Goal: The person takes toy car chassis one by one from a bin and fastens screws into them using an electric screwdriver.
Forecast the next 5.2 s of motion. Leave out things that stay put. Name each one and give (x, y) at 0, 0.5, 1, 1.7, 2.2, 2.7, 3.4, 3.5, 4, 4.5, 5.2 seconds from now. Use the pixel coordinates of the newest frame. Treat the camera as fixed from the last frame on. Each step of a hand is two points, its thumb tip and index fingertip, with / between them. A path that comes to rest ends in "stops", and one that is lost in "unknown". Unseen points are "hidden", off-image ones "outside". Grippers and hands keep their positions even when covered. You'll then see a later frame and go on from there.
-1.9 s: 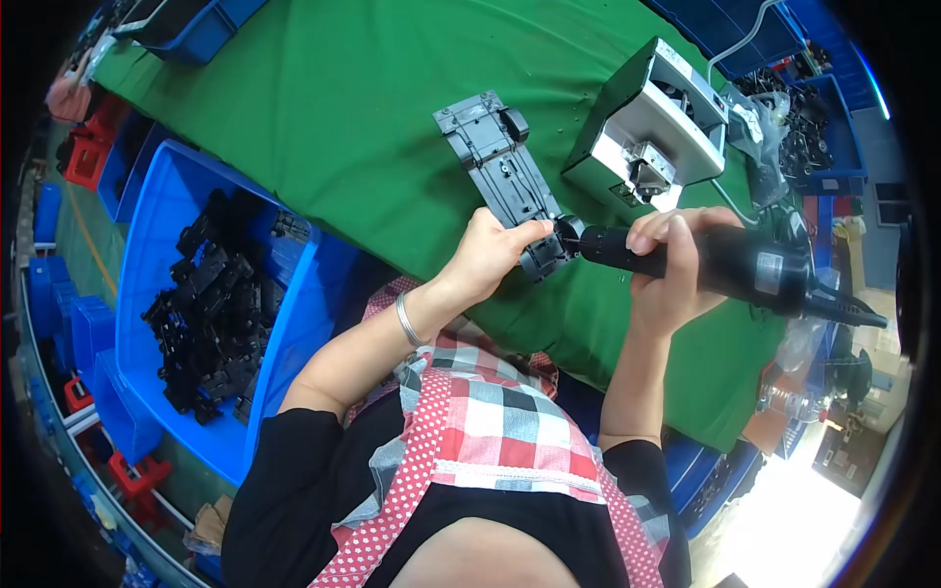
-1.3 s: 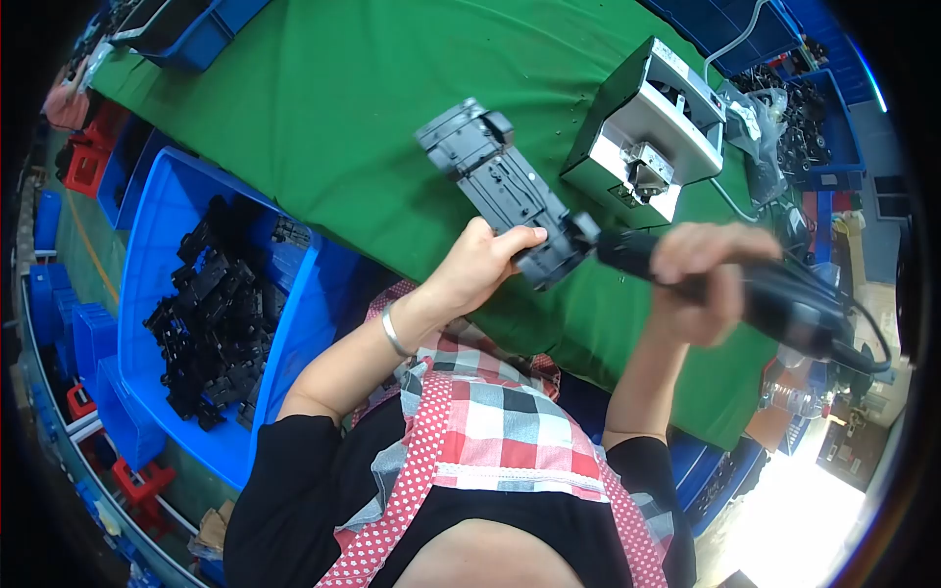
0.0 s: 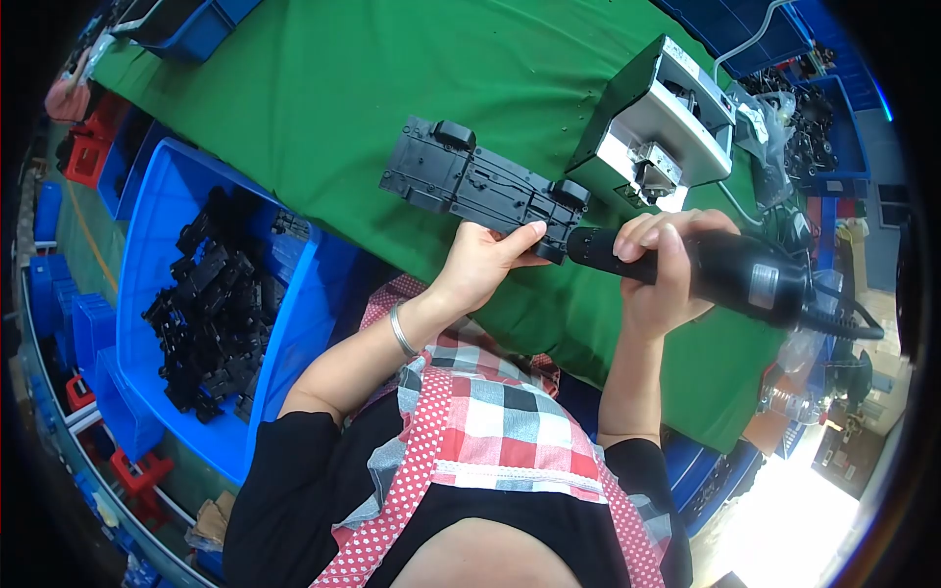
black electric screwdriver: (694, 265) (683, 291) (683, 358) (733, 327) (765, 305) (782, 244) (721, 250) (712, 249) (686, 268) (764, 218) (679, 234)
black toy car chassis: (484, 188) (488, 191) (628, 362) hidden hidden hidden hidden hidden hidden hidden hidden
black toy car chassis: hidden hidden hidden (183, 377) (196, 298) (519, 279) (532, 278) stops
left hand: (541, 224)/(545, 215) (542, 230)/(545, 231) (590, 408)/(599, 370) (188, 365)/(190, 365) (181, 284)/(191, 254) (547, 227)/(558, 234) (558, 231)/(558, 231) (557, 232)/(557, 231) (557, 239)/(560, 238) stops
right hand: (662, 227)/(707, 209) (616, 257)/(675, 232) (664, 349)/(670, 328) (669, 280)/(701, 261) (766, 274)/(770, 259) (790, 197)/(809, 198) (704, 210)/(735, 195) (691, 208)/(724, 193) (639, 222)/(676, 219) (752, 164)/(776, 167) (647, 196)/(678, 176)

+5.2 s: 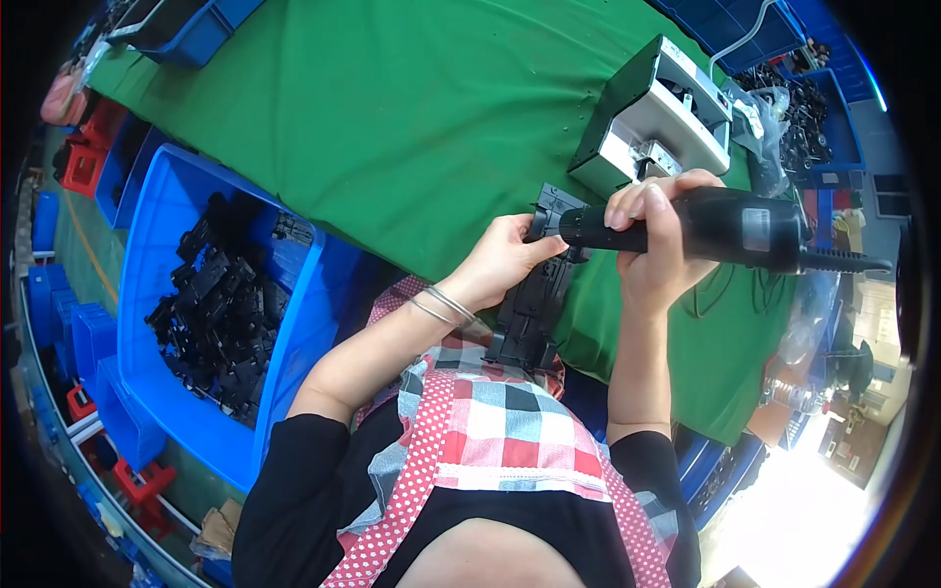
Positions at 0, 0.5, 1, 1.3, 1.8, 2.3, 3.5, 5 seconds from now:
black electric screwdriver: (684, 228) (673, 230) (628, 293) (632, 287) (733, 296) (763, 207) (714, 265) (666, 334)
black toy car chassis: (540, 279) (541, 285) (533, 191) (525, 210) (505, 196) (517, 192) (514, 193) (513, 201)
left hand: (566, 242)/(564, 239) (564, 246)/(564, 239) (521, 122)/(540, 119) (562, 237)/(577, 198) (552, 242)/(556, 189) (560, 238)/(564, 193) (563, 246)/(565, 202) (557, 237)/(553, 212)
right hand: (652, 192)/(681, 172) (620, 198)/(654, 176) (582, 306)/(602, 279) (596, 289)/(612, 271) (734, 264)/(746, 253) (744, 159)/(771, 160) (673, 234)/(716, 222) (593, 305)/(645, 287)

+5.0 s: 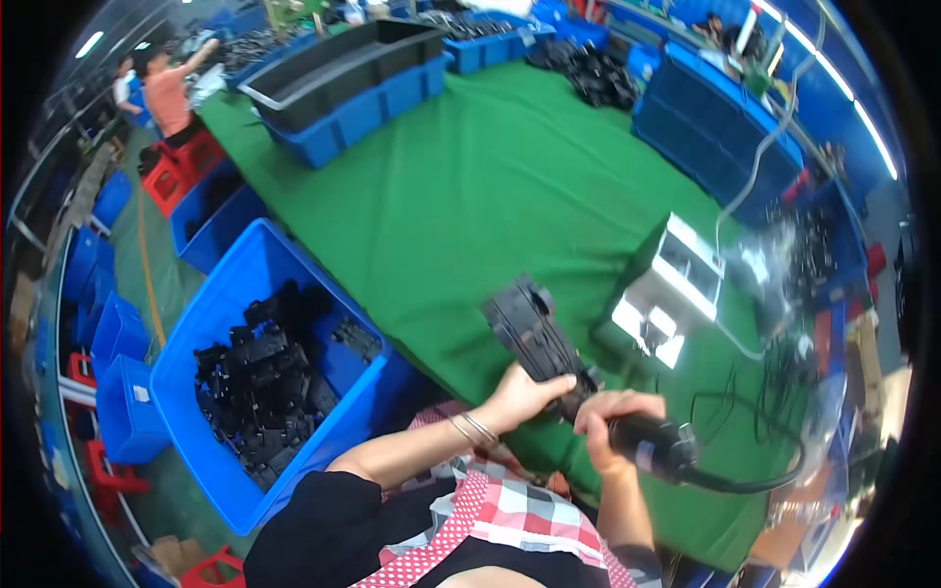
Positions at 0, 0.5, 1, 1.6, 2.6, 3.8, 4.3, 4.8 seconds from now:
black electric screwdriver: (635, 437) (680, 476) (703, 445) (720, 419) (721, 413) (718, 411) (715, 414) (723, 424)
black toy car chassis: (544, 350) (641, 461) hidden hidden hidden hidden hidden hidden
left hand: (572, 379)/(572, 360) (635, 503)/(661, 463) unknown
right hand: (585, 417)/(621, 405) (662, 472)/(679, 459) unknown

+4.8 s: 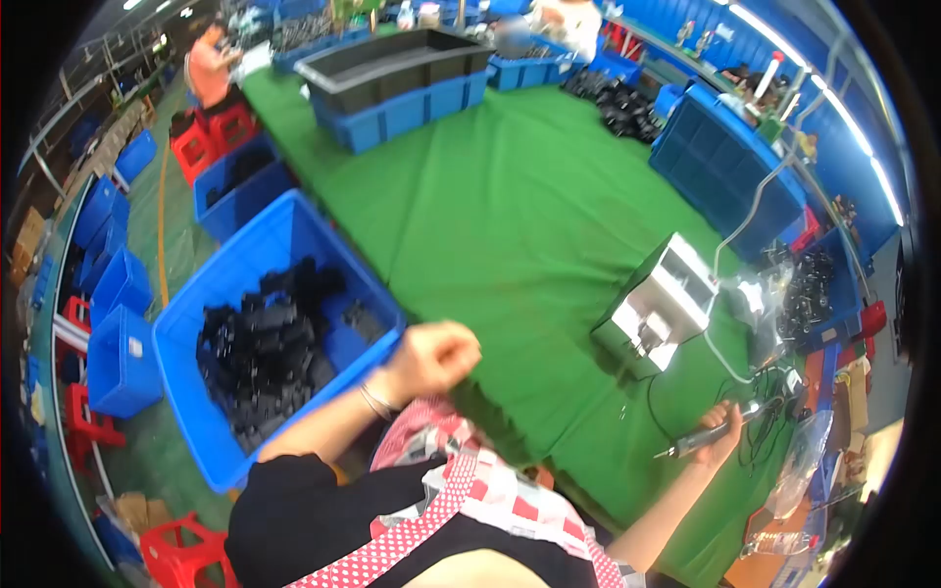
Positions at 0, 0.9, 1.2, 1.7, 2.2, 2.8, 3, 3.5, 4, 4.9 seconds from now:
black electric screwdriver: (709, 432) (728, 436) (697, 437) (691, 438) (671, 436) (664, 429) stops
black toy car chassis: (363, 322) (375, 329) (346, 326) (410, 309) (622, 420) (643, 426) (650, 434) (669, 440) (645, 423) (638, 449)
black toy car chassis: hidden hidden hidden hidden outside outside (638, 587) outside outside hidden
left hand: (469, 353)/(468, 346) (383, 336)/(376, 337) (342, 317)/(347, 318) (352, 281)/(379, 241) (606, 389)/(622, 386) (624, 396)/(634, 379) (631, 404)/(640, 384) (648, 418)/(658, 392) (634, 396)/(648, 380) (617, 418)/(626, 397)
right hand: (738, 408)/(729, 405) (761, 404)/(755, 408) (725, 399)/(719, 406) (701, 427)/(698, 423) (681, 430)/(692, 431) outside (643, 586)/outside outside outside outside

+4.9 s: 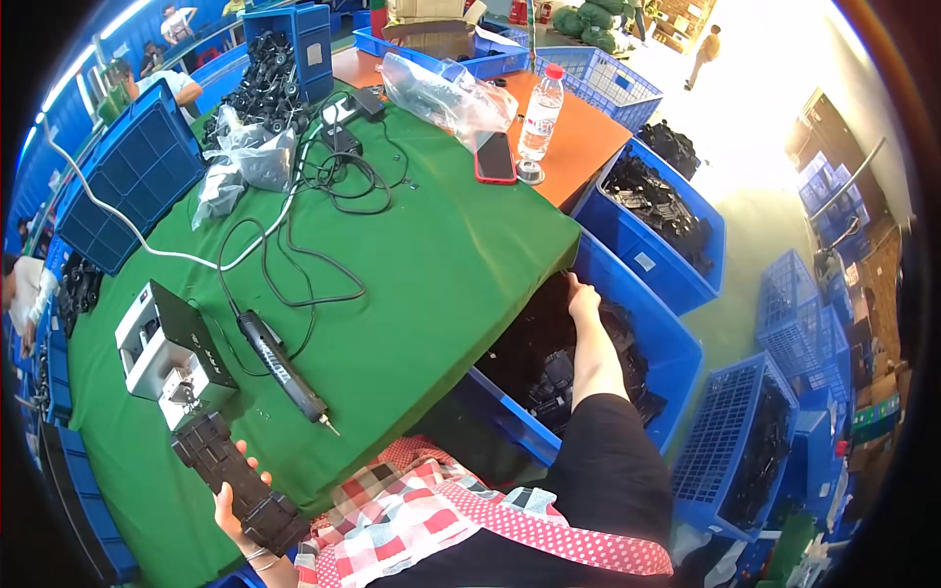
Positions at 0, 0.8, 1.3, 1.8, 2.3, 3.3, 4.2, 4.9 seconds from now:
black electric screwdriver: (281, 367) (281, 367) (281, 367) (279, 368) (276, 361) (131, 360) (166, 424) (160, 443)
black toy car chassis: (238, 482) (230, 471) (209, 501) (217, 529) (214, 530) (241, 497) (244, 497) (250, 502)
left hand: (224, 483)/(224, 445) (212, 475)/(215, 431) (186, 503)/(192, 462) (191, 525)/(198, 498) (190, 516)/(191, 495) (215, 474)/(219, 457) (216, 472)/(220, 457) (225, 476)/(227, 461)
right hand: (573, 294)/(574, 281) (558, 370)/(564, 375) (610, 385)/(616, 386) (280, 389)/(289, 355) (251, 375)/(251, 351) (113, 388)/(109, 368) (145, 443)/(136, 420) (151, 470)/(135, 444)

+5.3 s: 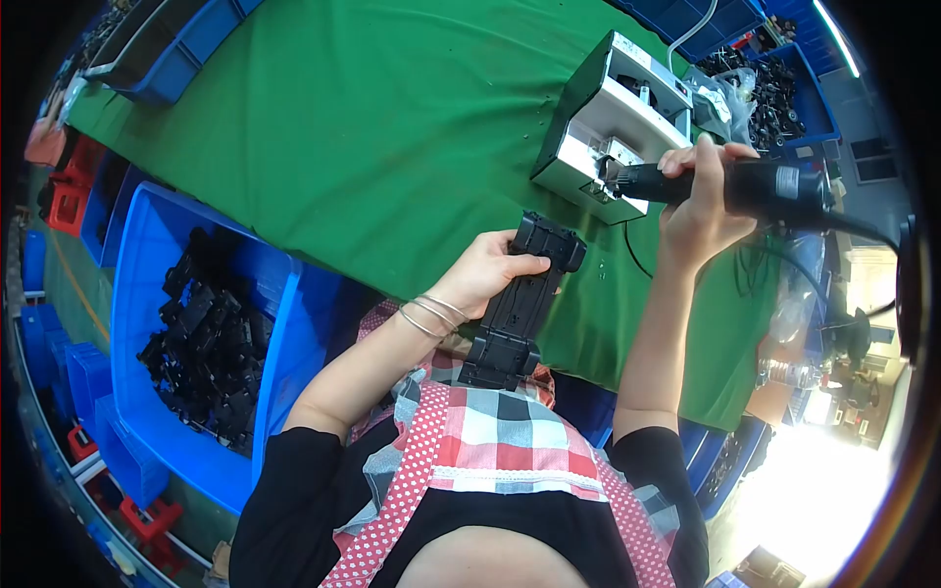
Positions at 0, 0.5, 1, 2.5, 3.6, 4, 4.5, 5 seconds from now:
black electric screwdriver: (720, 187) (680, 240) (647, 240) (735, 205) (676, 253) (741, 251) (724, 186) (682, 255)
black toy car chassis: (520, 301) (516, 302) (516, 304) (510, 217) (505, 213) (507, 210) (485, 202) (482, 205)
left hand: (547, 262)/(550, 250) (545, 261)/(551, 242) (546, 262)/(550, 250) (543, 263)/(545, 238) (543, 251)/(542, 236) (536, 246)/(542, 236) (530, 231)/(534, 220) (528, 232)/(535, 228)
right hand: (705, 141)/(730, 143) (653, 200)/(680, 180) (591, 202)/(629, 191) (718, 158)/(747, 155) (627, 213)/(661, 205) (761, 222)/(764, 205) (708, 149)/(728, 146) (653, 218)/(687, 200)

